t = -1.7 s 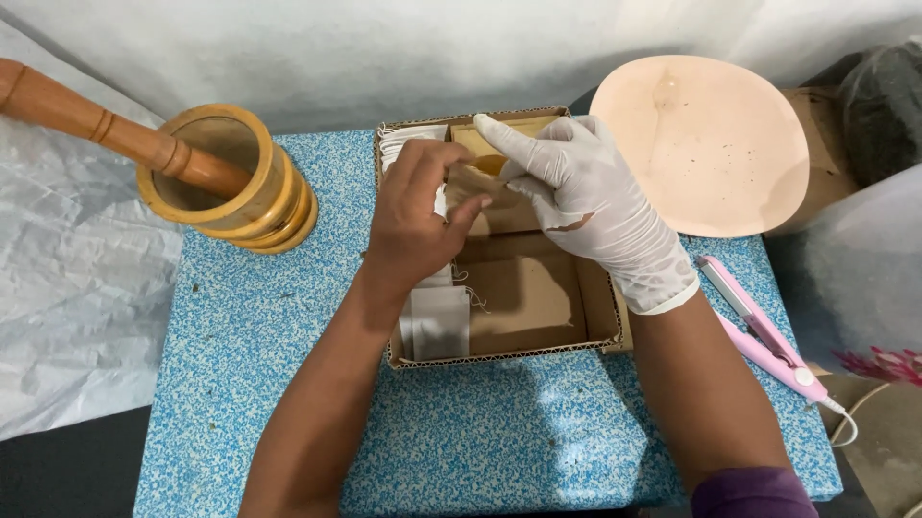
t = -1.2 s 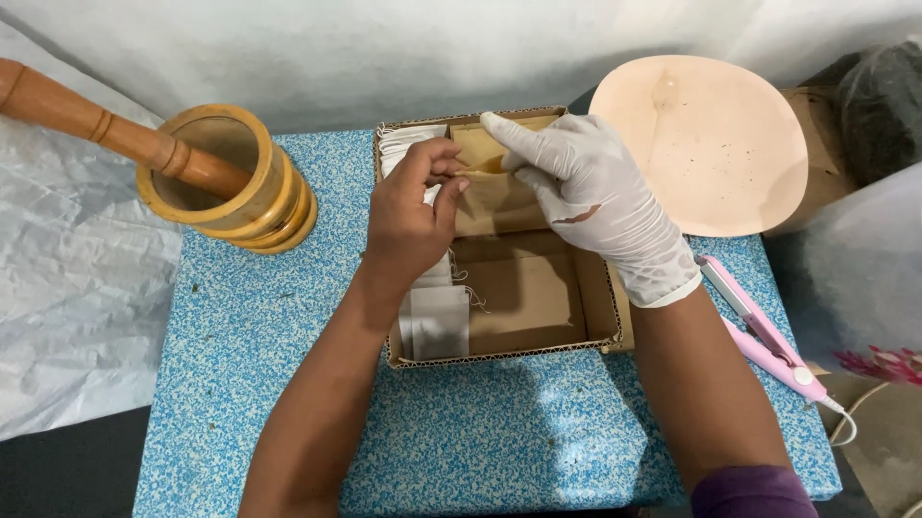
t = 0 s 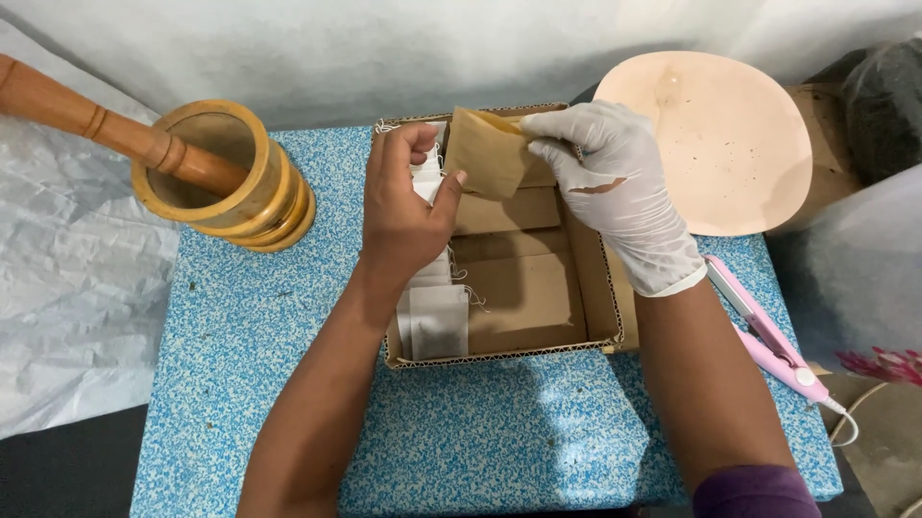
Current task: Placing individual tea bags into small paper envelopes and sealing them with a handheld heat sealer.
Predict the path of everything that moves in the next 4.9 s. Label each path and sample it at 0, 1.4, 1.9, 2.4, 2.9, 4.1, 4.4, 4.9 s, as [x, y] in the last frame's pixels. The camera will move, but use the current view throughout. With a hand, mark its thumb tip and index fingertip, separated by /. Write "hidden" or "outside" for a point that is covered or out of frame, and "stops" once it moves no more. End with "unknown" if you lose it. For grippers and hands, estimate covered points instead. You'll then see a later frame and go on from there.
small brown paper envelope: [487, 152] [501, 171] [500, 172] [493, 171] [491, 166] [500, 167] [494, 162] [476, 179]
left hand: [456, 172]/[434, 131] [460, 163]/[463, 162] [465, 178]/[452, 147] [462, 176]/[445, 148] [464, 176]/[447, 146] [465, 188]/[445, 148] [463, 196]/[454, 141] [454, 176]/[444, 123]
right hand: [535, 139]/[523, 127] [539, 182]/[529, 100] [555, 157]/[533, 102] [539, 165]/[524, 112] [542, 167]/[523, 107] [544, 161]/[522, 115] [535, 155]/[526, 106] [499, 187]/[490, 129]

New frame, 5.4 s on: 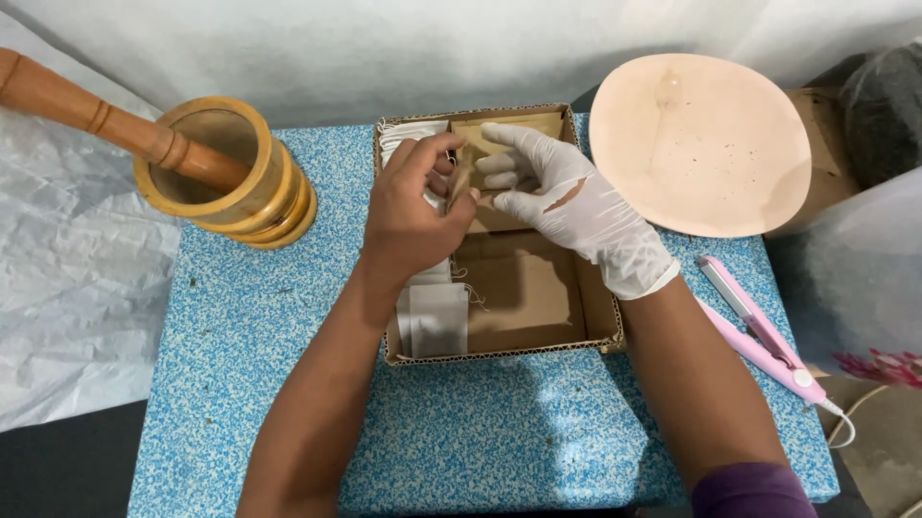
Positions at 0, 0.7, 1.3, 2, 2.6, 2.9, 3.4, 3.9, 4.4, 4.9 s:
small brown paper envelope: [462, 180] [461, 183] [447, 187] [447, 187] [447, 187] [447, 187] [447, 187] [447, 187] [447, 187] [484, 195]
pink handheld heat sealer: [761, 340] [761, 340] [761, 340] [761, 340] [788, 341] [790, 343] [844, 306] [631, 198] [560, 145] [584, 137]
left hand: [467, 195]/[465, 140] [483, 232]/[475, 128] [453, 225]/[442, 112] [669, 227]/[697, 189] [744, 306]/[776, 295] [742, 311]/[779, 297] [752, 293]/[800, 247] [559, 236]/[578, 149] [434, 231]/[414, 152] [448, 185]/[449, 173]
right hand: [501, 202]/[478, 130] [513, 218]/[470, 133] [523, 206]/[476, 148] [740, 264]/[738, 204] [752, 352]/[795, 300] [744, 355]/[774, 302] [766, 318]/[826, 251] [579, 232]/[584, 147] [536, 180]/[532, 115] [564, 169]/[561, 94]

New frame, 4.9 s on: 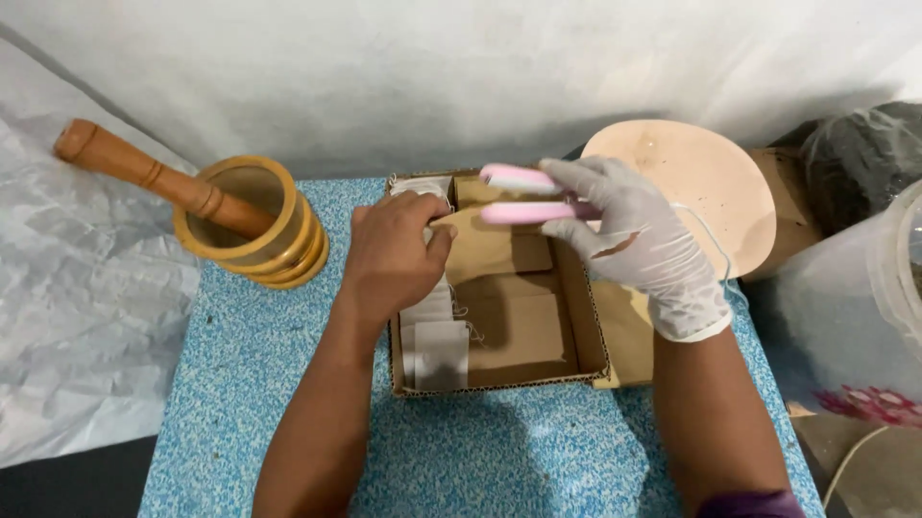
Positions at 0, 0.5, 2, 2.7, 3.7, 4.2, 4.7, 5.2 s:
pink handheld heat sealer: [562, 197] [543, 225] [528, 224] [538, 224] [535, 226] stops
left hand: [447, 233]/[449, 223] [465, 236]/[444, 216] [466, 246]/[438, 226] [465, 243]/[445, 203] [457, 244]/[450, 208] stops
right hand: [548, 221]/[544, 160] [531, 239]/[526, 202] [517, 236]/[513, 207] [515, 237]/[514, 202] [516, 238]/[512, 205] stops

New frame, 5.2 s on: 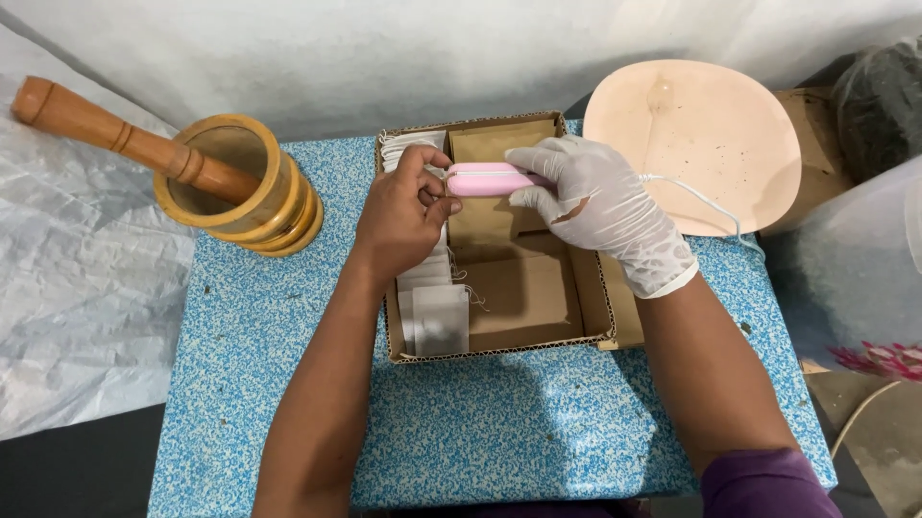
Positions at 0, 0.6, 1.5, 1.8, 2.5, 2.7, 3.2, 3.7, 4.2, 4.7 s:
left hand: [459, 204]/[447, 167] [469, 202]/[455, 186] [462, 195]/[451, 196] [459, 196]/[451, 195] [474, 193]/[463, 179] [469, 197]/[462, 178] [476, 195]/[463, 184] [477, 193]/[464, 183] [471, 183]/[459, 163] [477, 182]/[467, 155]
right hand: [509, 195]/[506, 161] [507, 187]/[508, 160] [506, 194]/[506, 161] [506, 194]/[507, 163] [491, 206]/[489, 129] [485, 223]/[486, 131] [480, 238]/[471, 147] [478, 244]/[470, 137] [501, 188]/[485, 143] [502, 182]/[491, 137]

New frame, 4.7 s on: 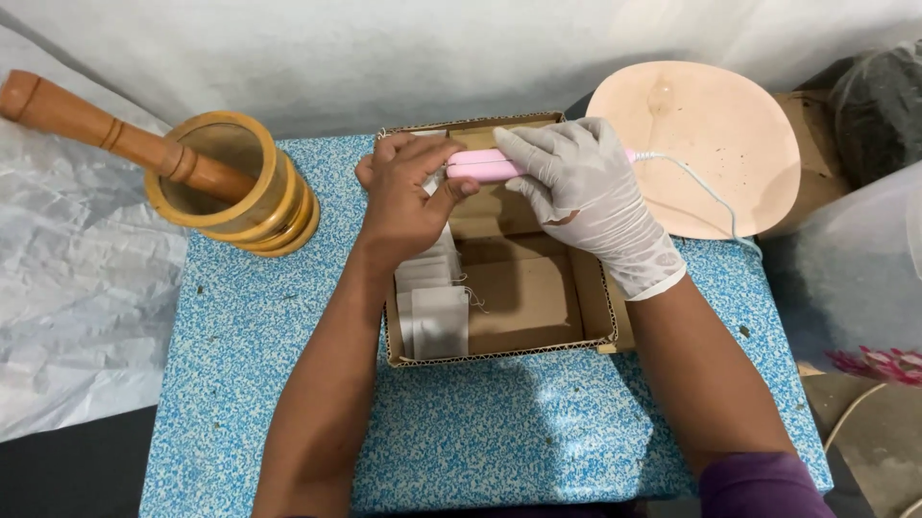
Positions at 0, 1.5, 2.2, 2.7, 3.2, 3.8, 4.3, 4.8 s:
right hand: [504, 184]/[494, 138] [507, 184]/[521, 157] [499, 200]/[501, 120] [510, 173]/[492, 135] [503, 172]/[507, 109] [513, 171]/[504, 130] [507, 173]/[498, 126] [506, 173]/[497, 127]

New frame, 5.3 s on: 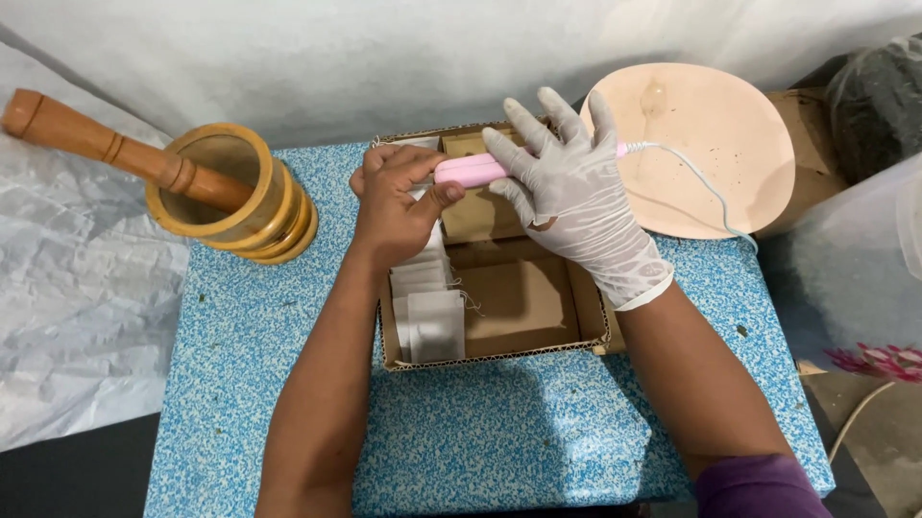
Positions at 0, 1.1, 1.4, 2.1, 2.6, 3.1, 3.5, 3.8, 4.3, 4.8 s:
right hand: [499, 179]/[489, 138] [488, 189]/[507, 170] [486, 189]/[510, 171] [487, 189]/[509, 172] [487, 191]/[509, 172] [490, 191]/[506, 164] stops

